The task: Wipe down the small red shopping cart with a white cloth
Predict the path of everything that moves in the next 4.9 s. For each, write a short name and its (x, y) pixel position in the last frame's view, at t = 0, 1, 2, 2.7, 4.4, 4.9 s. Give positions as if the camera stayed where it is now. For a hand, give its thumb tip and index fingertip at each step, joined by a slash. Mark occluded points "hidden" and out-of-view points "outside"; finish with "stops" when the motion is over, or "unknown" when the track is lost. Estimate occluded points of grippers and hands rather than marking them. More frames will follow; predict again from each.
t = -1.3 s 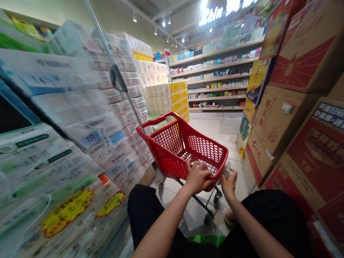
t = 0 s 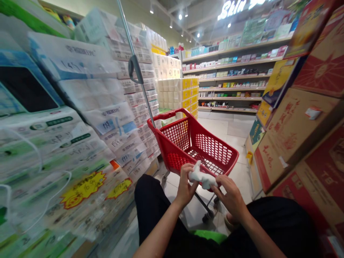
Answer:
white cloth: (202, 178) (212, 177) (202, 167) (168, 137) hidden (181, 160)
left hand: (199, 179)/(195, 173) (213, 182)/(218, 173) (210, 179)/(209, 168) (169, 141)/(165, 134) unknown
right hand: (214, 186)/(215, 185) (227, 177)/(221, 180) (212, 178)/(214, 180) (206, 177)/(208, 180) stops

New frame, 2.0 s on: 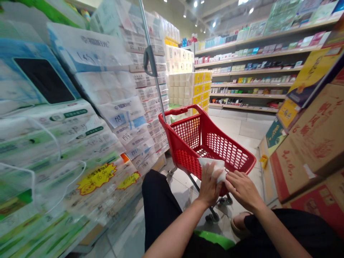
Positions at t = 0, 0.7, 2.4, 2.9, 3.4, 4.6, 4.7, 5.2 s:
white cloth: (213, 168) (178, 134) hidden (191, 159) (186, 159) (208, 171) (194, 158) (214, 178)
left hand: (221, 183)/(221, 171) (179, 138)/(175, 131) unknown
right hand: (224, 182)/(226, 184) (217, 180)/(218, 184) (218, 183)/(219, 187) (218, 181)/(219, 185) (215, 182)/(217, 187) (220, 176)/(220, 181) stops

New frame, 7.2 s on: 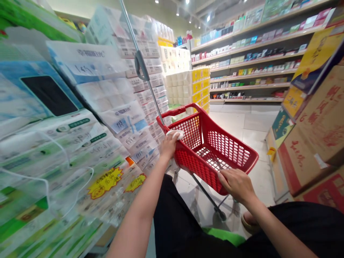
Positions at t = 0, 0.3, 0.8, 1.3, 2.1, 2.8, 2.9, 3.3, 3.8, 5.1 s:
white cloth: (176, 134) (188, 146) (195, 151) (214, 168) (216, 168) (216, 157) (214, 156) (234, 171) (244, 153) (226, 157)
left hand: (176, 142)/(181, 135) (190, 153)/(195, 146) (196, 158)/(201, 152) (212, 177)/(220, 169) (221, 187)/(214, 158) (213, 157)/(217, 150) (212, 156)/(215, 147) (209, 151)/(209, 153) (206, 152)/(205, 154) (214, 159)/(212, 161)
right hand: (219, 174)/(222, 179) (216, 173)/(219, 177) (217, 174)/(221, 179) (216, 176)/(221, 180) (216, 174)/(217, 159) (216, 159)/(217, 154) (213, 157)/(214, 152) (236, 174)/(234, 167) (246, 155)/(247, 150) (230, 161)/(227, 152)

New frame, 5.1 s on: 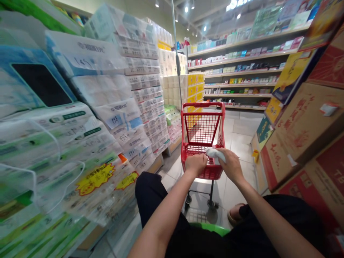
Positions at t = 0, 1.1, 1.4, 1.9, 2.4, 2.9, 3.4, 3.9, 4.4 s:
white cloth: (216, 154) (213, 159) (221, 147) (216, 161) (219, 148) (213, 164) (213, 162) (214, 160) (198, 162)
left hand: (205, 156)/(203, 159) (204, 157)/(201, 160) (208, 161)/(206, 163) (203, 159)/(201, 162) (207, 160)/(205, 162) (208, 163)/(205, 162) (197, 166)/(197, 162) (200, 165)/(196, 162) (197, 164)/(200, 146)
right hand: (219, 158)/(217, 150) (216, 162)/(214, 156) (222, 147)/(222, 143) (219, 162)/(216, 158) (222, 149)/(222, 144) (217, 169)/(217, 163) (215, 163)/(214, 156) (218, 164)/(217, 156) (200, 164)/(201, 157)

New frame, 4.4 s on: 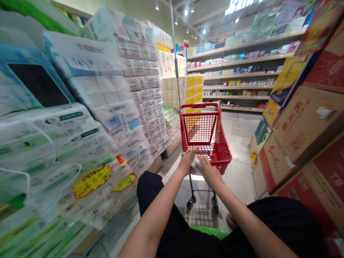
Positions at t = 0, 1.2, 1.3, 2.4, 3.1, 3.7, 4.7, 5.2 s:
small red shopping cart: (204, 143) (200, 144) (200, 145) (186, 145) (197, 144) (206, 144) stops
white cloth: (197, 164) (214, 163) (211, 164) (201, 142) (194, 158) (215, 145) (212, 148) (225, 136)
left hand: (196, 165)/(199, 147) (195, 167)/(195, 160) (193, 167)/(193, 162) (192, 170)/(184, 170) (193, 168)/(186, 164) (200, 165)/(195, 163) (200, 167)/(195, 166) (196, 167)/(190, 168)
right hand: (199, 166)/(200, 158) (220, 166)/(217, 159) (218, 167)/(215, 160) (207, 142)/(202, 138) (198, 159)/(194, 152) (219, 147)/(215, 141) (214, 151)/(210, 143) (226, 137)/(226, 136)

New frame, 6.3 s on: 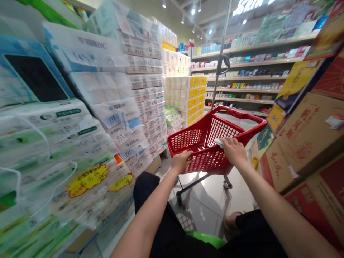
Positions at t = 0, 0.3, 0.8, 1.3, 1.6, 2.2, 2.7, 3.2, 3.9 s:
small red shopping cart: (211, 147) (214, 148) (216, 148) (218, 149) (220, 149) stops
white cloth: (219, 143) (217, 145) (216, 149) (200, 155) (205, 155) (195, 157) (235, 147) (197, 159) (197, 160)
left hand: (192, 161)/(193, 153) (193, 163)/(193, 155) (192, 164)/(192, 156) (194, 164)/(193, 158) (193, 165)/(193, 158) (195, 165)/(193, 159) (194, 165)/(193, 159) (196, 167)/(194, 159) (191, 169)/(189, 165)
right hand: (223, 146)/(219, 141) (219, 150)/(218, 144) (223, 152)/(218, 146) (205, 159)/(203, 151) (215, 159)/(207, 150) (202, 162)/(198, 152) (240, 150)/(236, 141) (203, 164)/(197, 155) (202, 163)/(199, 154)

